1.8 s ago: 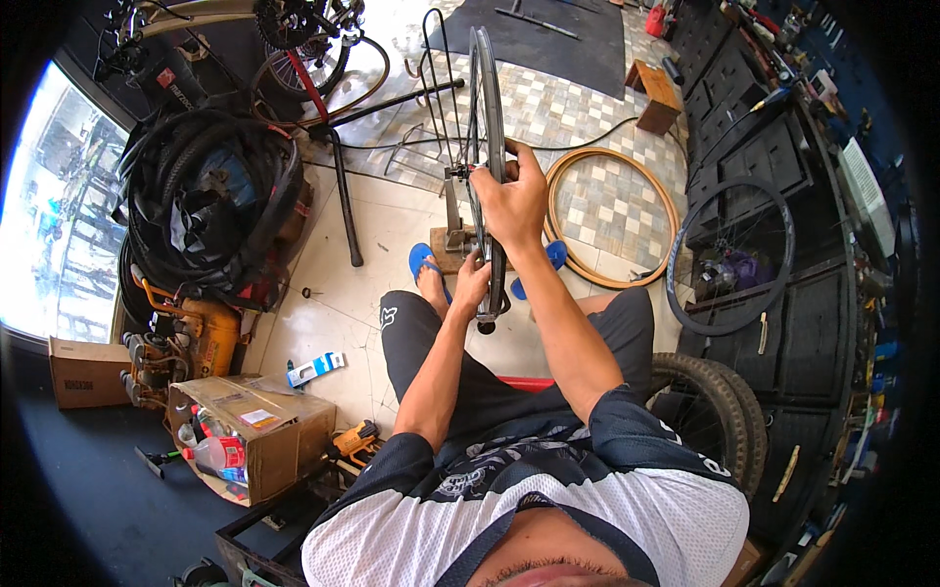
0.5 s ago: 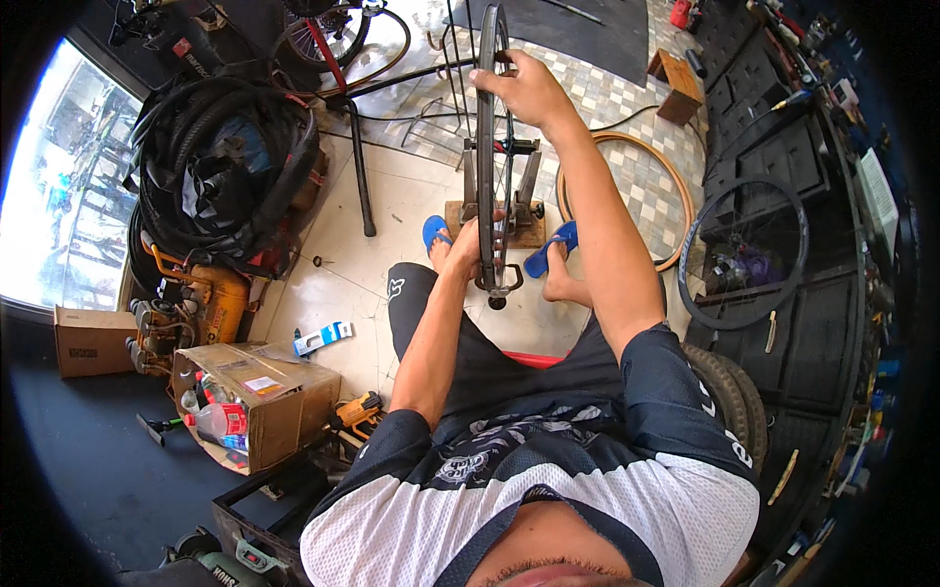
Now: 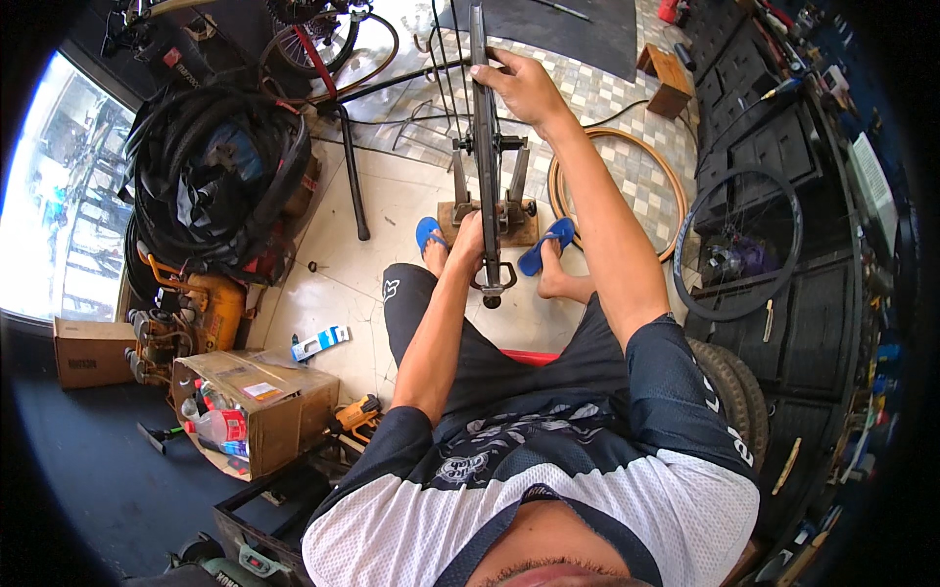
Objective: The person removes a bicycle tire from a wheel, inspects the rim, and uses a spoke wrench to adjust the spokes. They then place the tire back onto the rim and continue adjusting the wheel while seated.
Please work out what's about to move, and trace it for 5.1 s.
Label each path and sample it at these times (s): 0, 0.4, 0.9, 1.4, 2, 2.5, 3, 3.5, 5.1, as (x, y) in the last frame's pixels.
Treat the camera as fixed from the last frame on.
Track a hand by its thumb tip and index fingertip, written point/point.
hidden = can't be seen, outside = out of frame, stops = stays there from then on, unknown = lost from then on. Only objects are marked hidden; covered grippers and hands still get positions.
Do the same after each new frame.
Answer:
left hand: (495, 204)/(500, 214) (502, 193)/(507, 225) (487, 193)/(494, 217) (466, 212)/(468, 221) (397, 279)/(394, 279) (389, 270)/(389, 277) (393, 274)/(390, 280) (421, 276)/(411, 267) (457, 179)/(458, 188)
right hand: (473, 70)/(473, 63) (503, 58)/(505, 53) (488, 71)/(498, 74) (547, 142)/(545, 159) (531, 228)/(536, 221) (524, 213)/(527, 227) (527, 207)/(526, 227) (561, 234)/(559, 229) (549, 269)/(545, 257)

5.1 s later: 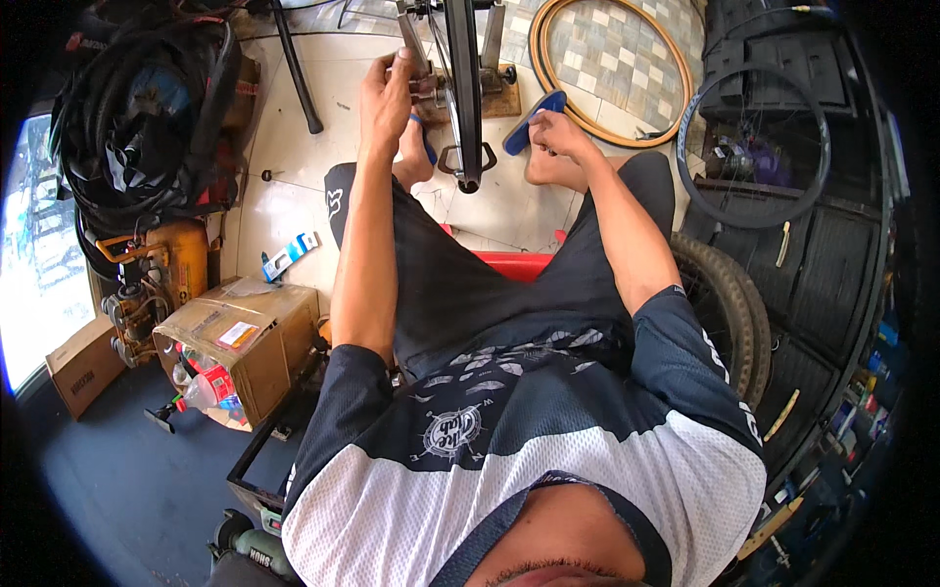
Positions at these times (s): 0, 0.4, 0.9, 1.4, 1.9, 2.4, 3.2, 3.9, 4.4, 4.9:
left hand: (404, 46)/(409, 56) (430, 80)/(433, 89) (427, 92)/(429, 101) (425, 94)/(428, 102) (426, 92)/(431, 106) (429, 99)/(429, 111) stops
right hand: (536, 143)/(531, 128) (537, 135)/(532, 121) (537, 140)/(530, 124) (532, 141)/(526, 128) (526, 159)/(514, 143) (534, 160)/(526, 146) (536, 153)/(528, 138) (540, 156)/(527, 145) (544, 164)/(537, 159) (542, 159)/(529, 147)

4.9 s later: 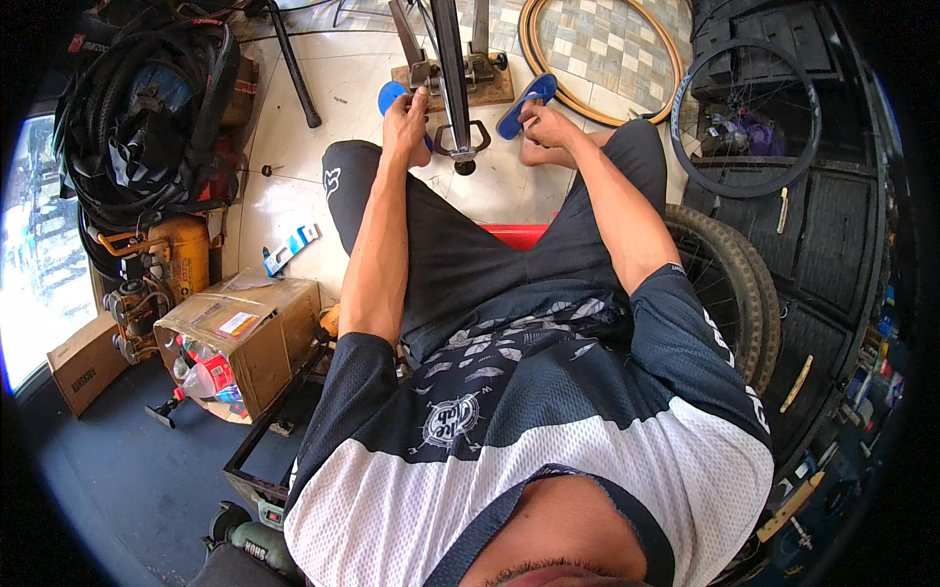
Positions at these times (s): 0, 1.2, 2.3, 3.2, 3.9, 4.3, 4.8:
left hand: (419, 92)/(416, 99) (423, 89)/(419, 98) (422, 93)/(420, 104) (424, 87)/(427, 100) outside (380, 3)/(402, 14) (410, 41)/(425, 57)

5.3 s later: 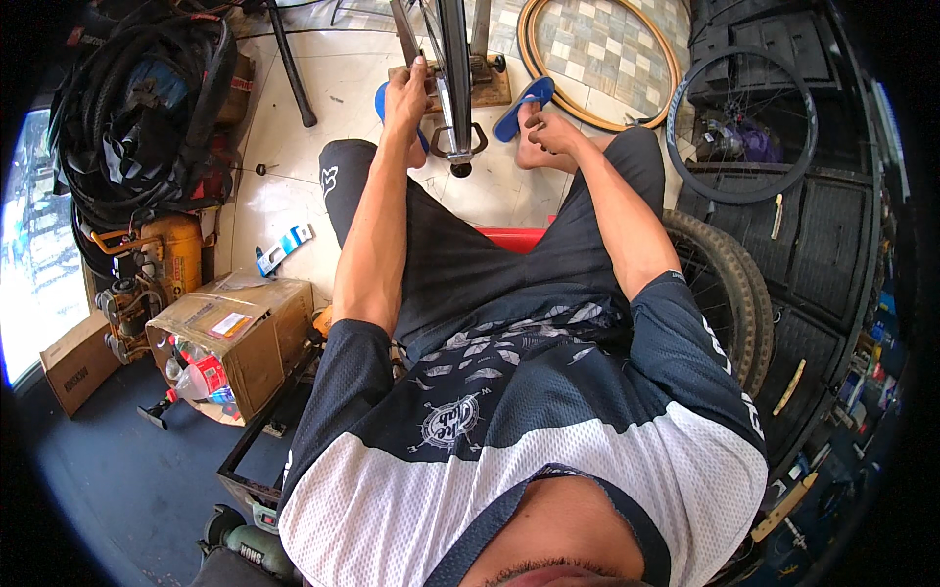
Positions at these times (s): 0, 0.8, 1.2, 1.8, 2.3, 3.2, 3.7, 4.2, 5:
black spoked bicycle wheel: (449, 29) (452, 28) (449, 27) (449, 26) (449, 24) outside (420, 0) (414, 4) outside
small red spoke wrench: hidden hidden hidden hidden hidden (510, 120) (469, 120) (459, 118) (457, 108)
left hand: (419, 59)/(429, 75) (433, 60)/(435, 71) (435, 10)/(429, 19) (448, 71)/(447, 78) (437, 67)/(440, 64) (434, 89)/(446, 92) (422, 93)/(443, 109) (408, 93)/(439, 106) (447, 103)/(441, 111)
right hand: (530, 137)/(526, 124) (530, 135)/(527, 125) (533, 140)/(530, 135) (531, 137)/(531, 128) (540, 138)/(536, 128) (510, 127)/(507, 118) (469, 116)/(464, 111) (459, 115)/(457, 108) (452, 120)/(453, 107)

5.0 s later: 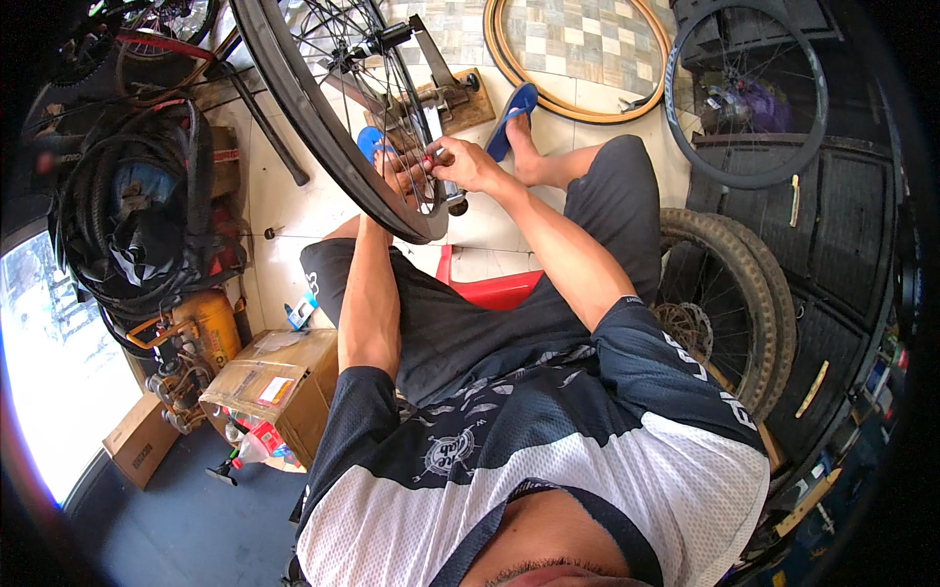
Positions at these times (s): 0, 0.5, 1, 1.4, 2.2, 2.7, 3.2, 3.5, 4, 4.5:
black spoked bicycle wheel: (360, 50) (354, 54) (347, 56) (371, 51) (391, 43) (343, 60) (367, 43) (370, 39) (357, 42) (340, 63)
small red spoke wrench: (433, 156) (435, 161) (426, 164) (450, 135) (482, 145) (546, 91) (896, 320) (883, 339) hidden hidden
left hand: (421, 155)/(417, 164) (429, 166)/(420, 164) (409, 162)/(409, 166) (400, 143)/(409, 138) (424, 141)/(414, 129) (418, 149)/(413, 124) (405, 132)/(403, 122) (406, 138)/(409, 126) (404, 149)/(402, 141) (404, 171)/(404, 159)
right hand: (430, 172)/(430, 155) (437, 169)/(433, 162) (428, 169)/(424, 161) (455, 140)/(459, 133) (487, 150)/(490, 144) (553, 110)/(566, 105) (894, 324)/(892, 326) (880, 340)/(882, 348) unknown

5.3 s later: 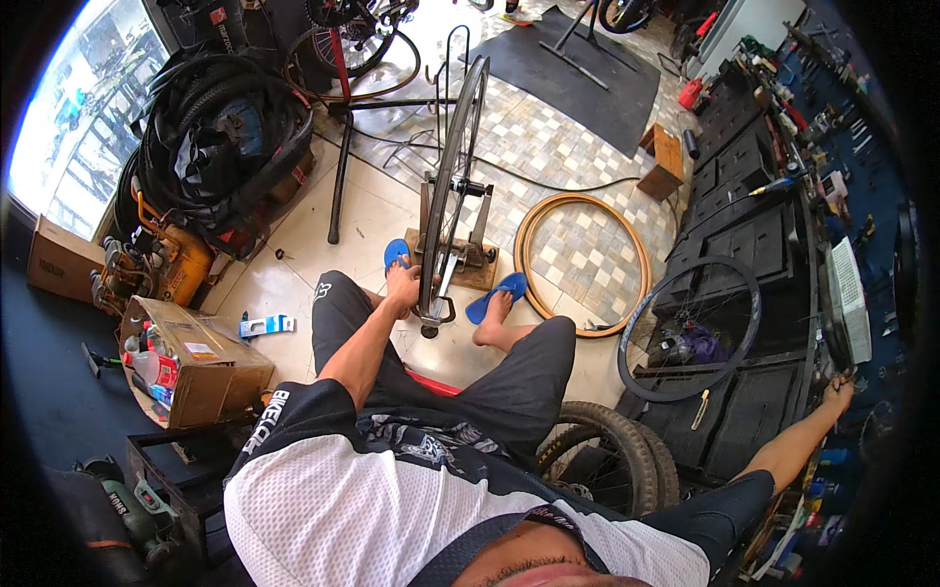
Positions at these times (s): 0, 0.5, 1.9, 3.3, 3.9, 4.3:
black spoked bicycle wheel: (452, 183) (474, 185) (440, 188) (440, 185) stops
large adjustable wrench: (837, 384) (868, 348) (646, 210) (603, 188) (554, 111) (550, 98)
left hand: (420, 275)/(416, 280) (434, 257)/(433, 261) (402, 284)/(413, 254) (426, 271)/(417, 238) (450, 226)/(434, 184) (453, 229)/(438, 188)
right hand: (848, 329)/(846, 323) (884, 310)/(872, 304) (626, 203)/(627, 181) (569, 185)/(574, 167) (495, 123)/(520, 100) (491, 121)/(506, 98)

